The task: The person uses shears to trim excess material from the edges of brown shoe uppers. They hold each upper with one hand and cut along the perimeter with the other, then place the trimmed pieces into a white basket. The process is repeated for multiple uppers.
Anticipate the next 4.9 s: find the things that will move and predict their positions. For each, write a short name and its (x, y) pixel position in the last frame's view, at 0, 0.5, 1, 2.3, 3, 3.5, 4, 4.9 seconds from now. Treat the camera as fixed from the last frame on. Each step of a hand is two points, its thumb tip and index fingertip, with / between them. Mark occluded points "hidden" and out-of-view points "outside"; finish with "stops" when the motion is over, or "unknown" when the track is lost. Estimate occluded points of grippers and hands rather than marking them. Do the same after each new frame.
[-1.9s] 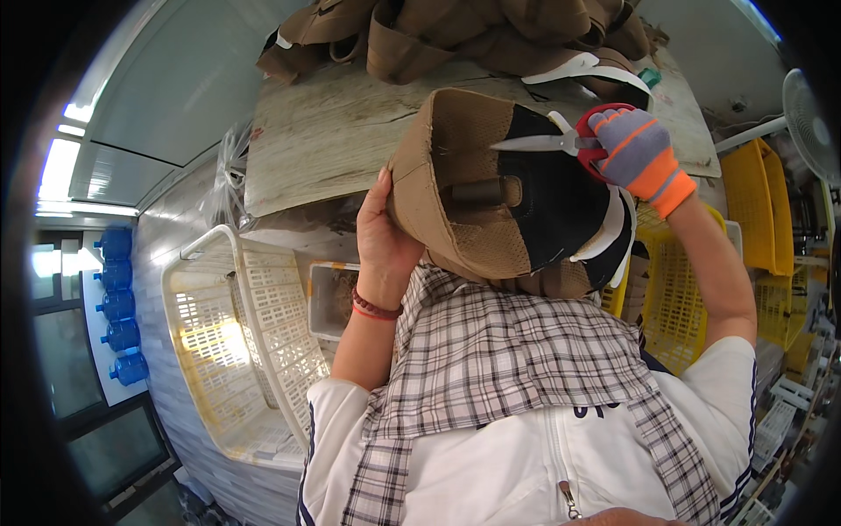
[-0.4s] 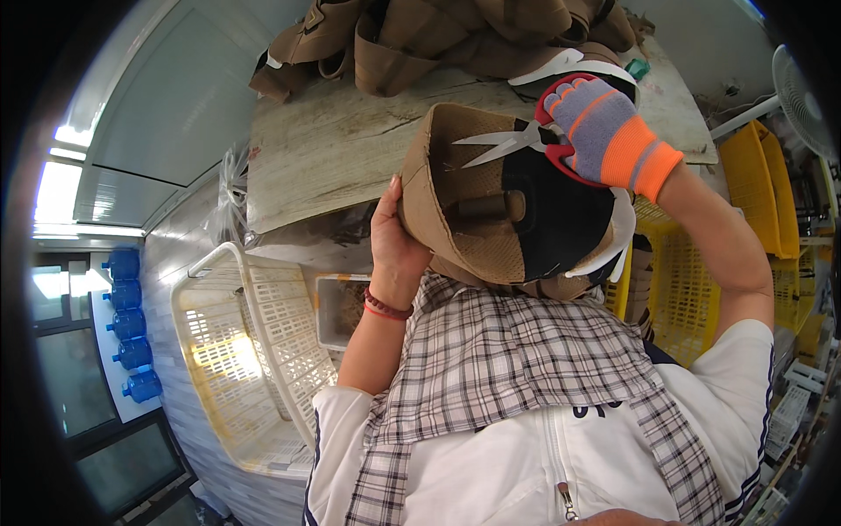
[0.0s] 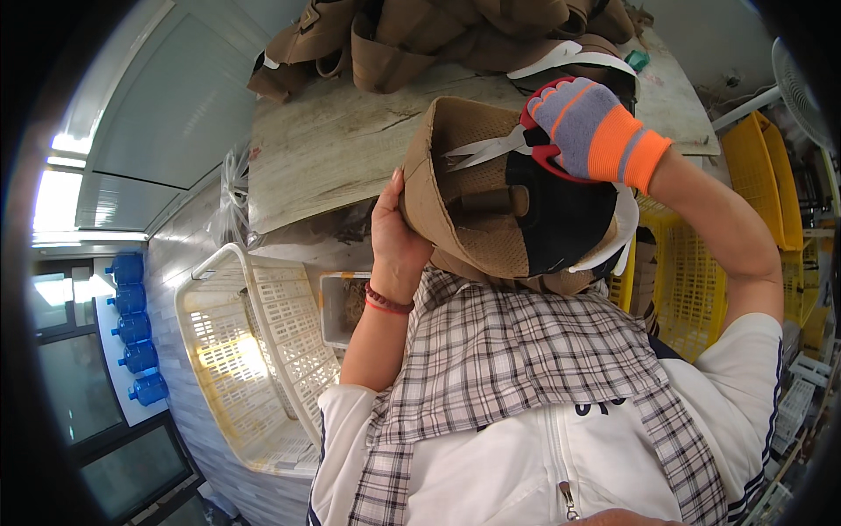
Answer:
red-handled shears: (522, 138) (530, 125) (541, 120) (524, 239) (518, 236) (538, 240) (537, 247) (553, 222)
brown shoe upper: (507, 192) (505, 194) (492, 210) (486, 231) stops
left hand: (392, 176)/(412, 167) (387, 171)/(409, 172) (375, 195)/(401, 202) (398, 259)/(419, 236) (397, 256)/(418, 237) (398, 251)/(419, 253) (398, 251)/(421, 252) (441, 269)/(442, 256)
right hand: (563, 148)/(551, 117) (574, 131)/(560, 105) (570, 125)/(558, 95) (554, 241)/(556, 209) (544, 239)/(548, 209) (577, 235)/(564, 206) (567, 247)/(565, 213) (577, 236)/(578, 203)

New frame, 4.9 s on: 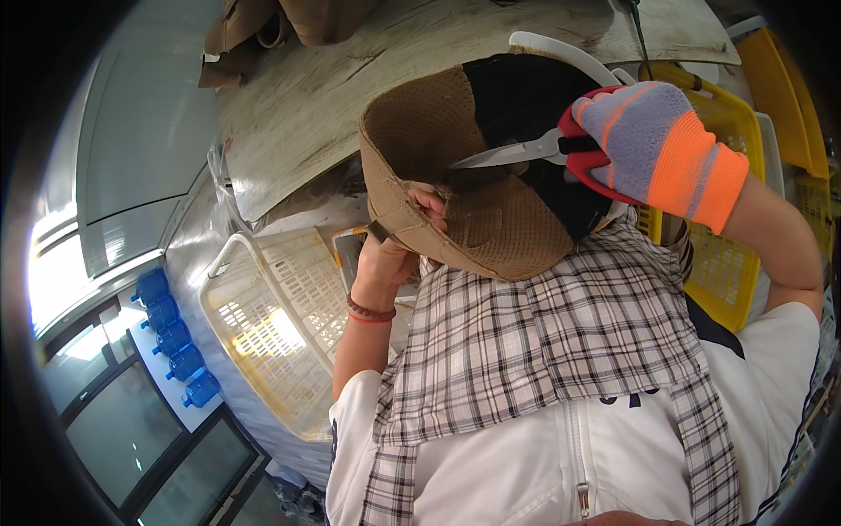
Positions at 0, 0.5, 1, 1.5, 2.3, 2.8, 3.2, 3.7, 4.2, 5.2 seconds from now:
red-handled shears: (557, 146) (556, 155) (545, 180) (534, 181) (558, 158) (538, 137) (535, 129) (528, 135) (651, 32) (590, 111)
brown shoe upper: (480, 164) (483, 169) (475, 167) (475, 165) (489, 166) (493, 172) (490, 171) (491, 169) (530, 109) (623, 144)
left hand: (436, 218)/(436, 202) (441, 231)/(445, 211) (442, 233)/(450, 214) (439, 232)/(438, 206) (419, 199)/(418, 184) (374, 163)/(385, 153) (358, 162)/(380, 151) (359, 157)/(381, 146) (357, 114)/(389, 96) (553, 155)/(548, 153)
right hand: (589, 161)/(585, 121) (584, 174)/(592, 133) (601, 196)/(580, 139) (574, 219)/(575, 153) (599, 171)/(601, 141) (550, 162)/(604, 159) (541, 172)/(610, 158) (528, 172)/(594, 156) (632, 101)/(605, 87) (552, 146)/(551, 115)

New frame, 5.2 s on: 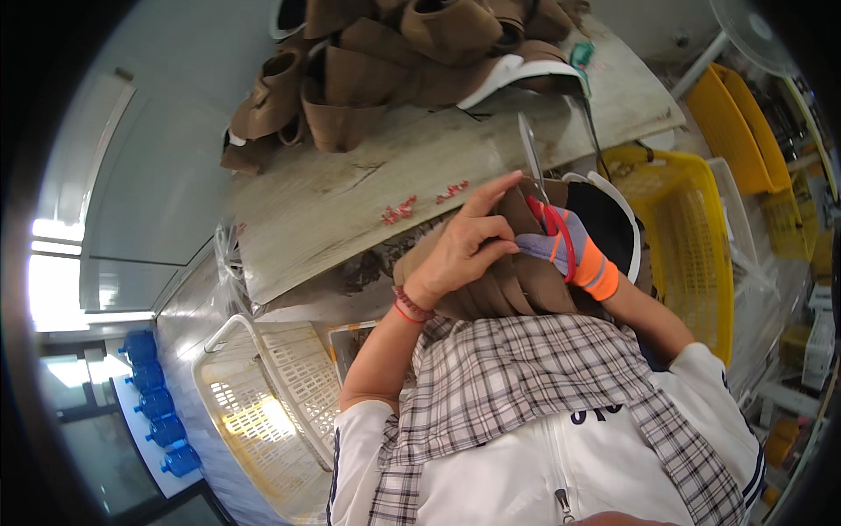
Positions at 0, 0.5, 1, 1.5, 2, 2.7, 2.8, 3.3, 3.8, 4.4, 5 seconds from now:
red-handled shears: (545, 208) (588, 215) (584, 209) (577, 204) (544, 115) (526, 155) (527, 155) (519, 156) (516, 154) (532, 143) (530, 162)
brown shoe upper: (565, 230) (558, 224) (558, 222) (556, 225) (572, 274) stops
brown shoe upper: (339, 116) (339, 116) (327, 118) (272, 165) (338, 209) (440, 219) (442, 220) (444, 221) (453, 222) (459, 223) (465, 227)
left hand: (516, 247)/(512, 247) (331, 162)/(330, 164) (313, 146)/(307, 144) (234, 228)/(224, 218) (263, 293)/(274, 279) (336, 269)/(352, 275) (338, 267)/(354, 273) (340, 261)/(358, 263) (350, 254)/(369, 250) (354, 253)/(368, 260) (360, 251)/(373, 260)
right hand: (517, 241)/(515, 215) (575, 225)/(558, 217) (567, 225)/(563, 216) (555, 222)/(561, 202) (561, 133)/(550, 104) (549, 155)/(538, 125) (551, 159)/(541, 129) (547, 155)/(531, 132) (554, 143)/(530, 125) (564, 141)/(553, 119) (559, 155)/(550, 136)

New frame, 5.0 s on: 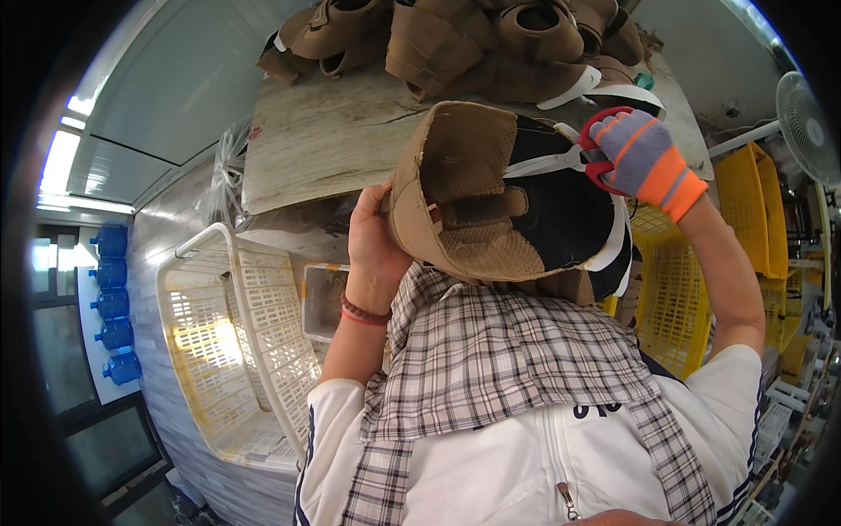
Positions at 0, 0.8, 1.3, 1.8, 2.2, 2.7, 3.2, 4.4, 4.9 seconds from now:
red-handled shears: (577, 158) (535, 141) (547, 135) (547, 145) (555, 138) (576, 116) (564, 110) (582, 127) (619, 73)
brown shoe upper: (502, 195) (508, 203) (512, 205) (516, 211) (516, 210) (513, 203) (515, 197) (506, 195) (514, 195)
left hand: (386, 186)/(398, 198) (399, 178)/(408, 190) (401, 180)/(424, 179) (410, 177)/(426, 183) (412, 175)/(426, 182) (411, 179)/(417, 192) (412, 180)/(420, 189) (396, 189)/(407, 199) (401, 187)/(420, 190)
right hand: (606, 161)/(605, 141) (578, 145)/(559, 110) (584, 134)/(573, 114) (590, 138)/(577, 126) (591, 131)/(580, 114) (595, 120)/(599, 96) (589, 118)/(593, 93) (574, 154)/(591, 128) (601, 100)/(616, 82)

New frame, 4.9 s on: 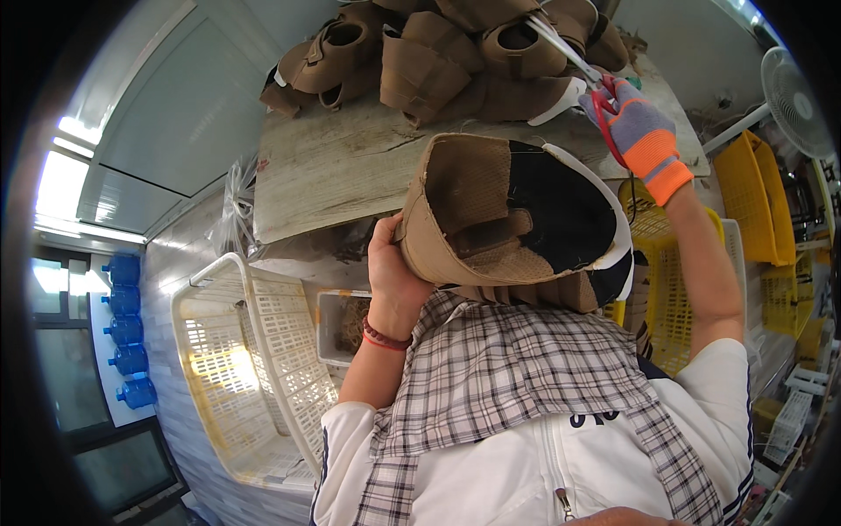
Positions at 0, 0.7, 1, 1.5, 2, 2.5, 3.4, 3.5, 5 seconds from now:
red-handled shears: (595, 82) (556, 125) (558, 122) (551, 127) (557, 131) (560, 132) (529, 259) (528, 261) (520, 250)
brown shoe upper: (506, 213) (503, 214) (503, 215) (503, 218) (504, 220) (496, 220) (486, 260) (486, 260) (486, 250)
left hand: (400, 214)/(417, 216) (397, 209)/(417, 208) (397, 209)/(416, 207) (395, 210)/(415, 214) (399, 210)/(419, 210) (387, 215)/(406, 216) (443, 296)/(444, 288) (444, 295)/(445, 286) (448, 290)/(451, 276)
right hand: (581, 111)/(594, 91) (563, 150)/(572, 116) (570, 139)/(580, 114) (558, 164)/(570, 119) (562, 170)/(575, 124) (561, 173)/(571, 138) (565, 264)/(558, 226) (561, 261)/(556, 227) (558, 242)/(547, 219)

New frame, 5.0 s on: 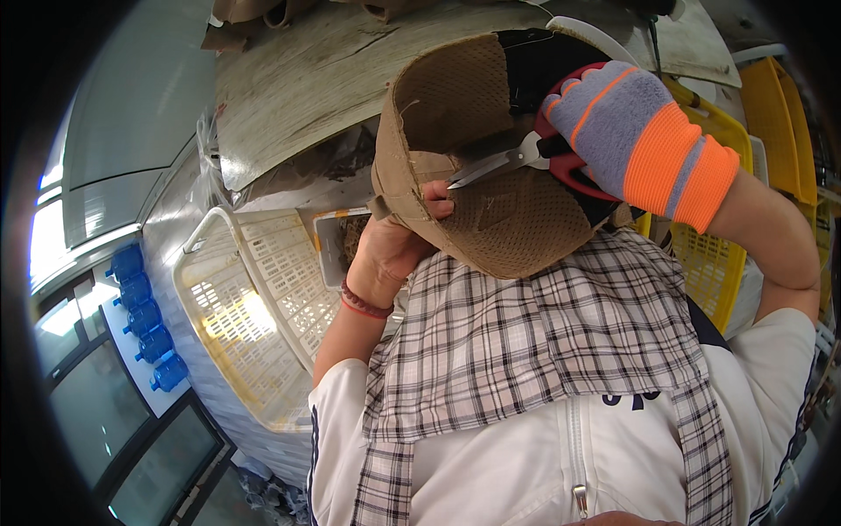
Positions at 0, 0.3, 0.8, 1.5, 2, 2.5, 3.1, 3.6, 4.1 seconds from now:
red-handled shears: (534, 151) (564, 117) (581, 166) (585, 174) (581, 148) (557, 164) (554, 163) (578, 139) (547, 125)
brown shoe upper: (489, 153) (493, 153) (491, 161) (500, 159) (501, 156) (500, 160) (496, 159) (506, 154) (505, 145)
left hand: (446, 206)/(448, 188) (442, 206)/(452, 183) (442, 208)/(446, 191) (439, 206)/(445, 186) (441, 197)/(447, 179) (448, 194)/(449, 178) (450, 194)/(450, 182) (406, 137)/(416, 126) (404, 127)/(415, 125)
right hand: (583, 142)/(566, 113) (614, 139)/(604, 89) (635, 177)/(617, 125) (631, 181)/(615, 138) (606, 175)/(611, 122) (589, 210)/(606, 146) (589, 197)/(603, 147) (603, 153)/(627, 154) (567, 129)/(587, 132)

